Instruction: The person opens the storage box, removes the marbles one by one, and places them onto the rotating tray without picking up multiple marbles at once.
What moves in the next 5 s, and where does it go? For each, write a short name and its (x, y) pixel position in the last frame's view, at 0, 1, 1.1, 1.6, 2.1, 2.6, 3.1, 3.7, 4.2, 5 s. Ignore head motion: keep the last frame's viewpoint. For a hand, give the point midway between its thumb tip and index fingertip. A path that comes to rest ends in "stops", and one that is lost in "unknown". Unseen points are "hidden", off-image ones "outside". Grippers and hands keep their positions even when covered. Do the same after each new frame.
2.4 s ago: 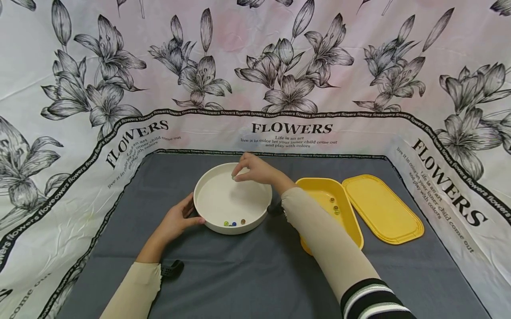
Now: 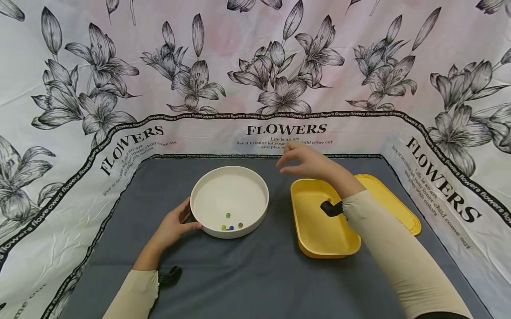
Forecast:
yellow-green glass marble: (333, 213) (333, 213) (333, 213) (333, 213) (333, 213) hidden hidden hidden (338, 202) (326, 184)
right hand: (283, 170) (328, 192) (329, 194) (334, 201) (334, 209) (332, 213) (335, 215) (336, 215) (340, 202) (329, 183)

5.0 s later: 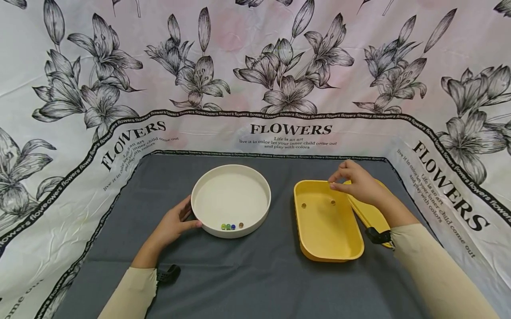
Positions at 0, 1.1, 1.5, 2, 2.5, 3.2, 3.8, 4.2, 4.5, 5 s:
yellow-green glass marble: (331, 186) (301, 182) (289, 180) (275, 178) (253, 180) (231, 191) (217, 201) (224, 226) stops
right hand: (333, 185) (306, 178) (296, 176) (281, 173) (263, 175) (243, 184) (233, 193) (238, 191) (254, 185) (283, 181)

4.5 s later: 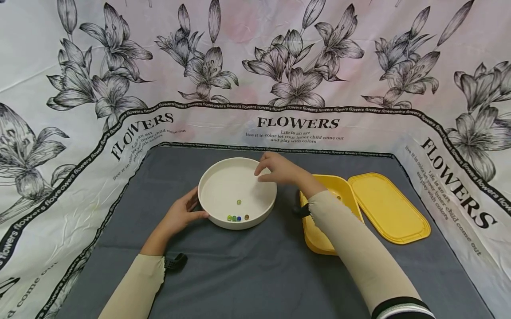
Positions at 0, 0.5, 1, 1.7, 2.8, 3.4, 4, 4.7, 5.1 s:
brownish glass marble: (307, 196) (307, 196) (307, 196) (307, 196) (307, 194) (310, 184) (296, 179) (272, 173) (263, 171)
right hand: (261, 178) (290, 174) (306, 180) (309, 192) (309, 196) (311, 185) (297, 179) (275, 176) (265, 174)

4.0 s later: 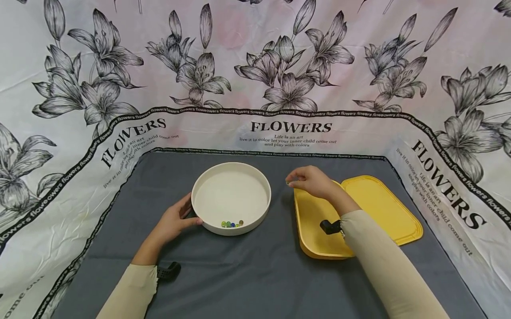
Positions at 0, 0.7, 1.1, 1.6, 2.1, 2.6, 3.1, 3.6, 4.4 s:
brownish glass marble: (289, 184) (264, 179) (255, 178) (237, 182) (228, 188) (232, 218) stops
right hand: (291, 183) (269, 180) (259, 179) (245, 181) (238, 187) (243, 187) (279, 177) (312, 177) (334, 197)

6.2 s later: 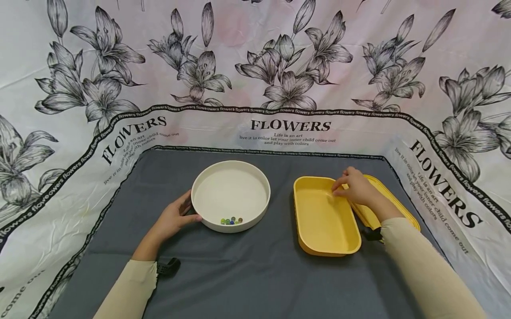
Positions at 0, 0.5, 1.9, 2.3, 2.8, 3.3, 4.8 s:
amber glass marble: (333, 193) (340, 182) (304, 169) (293, 169) (280, 170) (267, 171) (234, 182)
right hand: (335, 192) (342, 181) (307, 169) (297, 169) (283, 169) (270, 171) (238, 181)

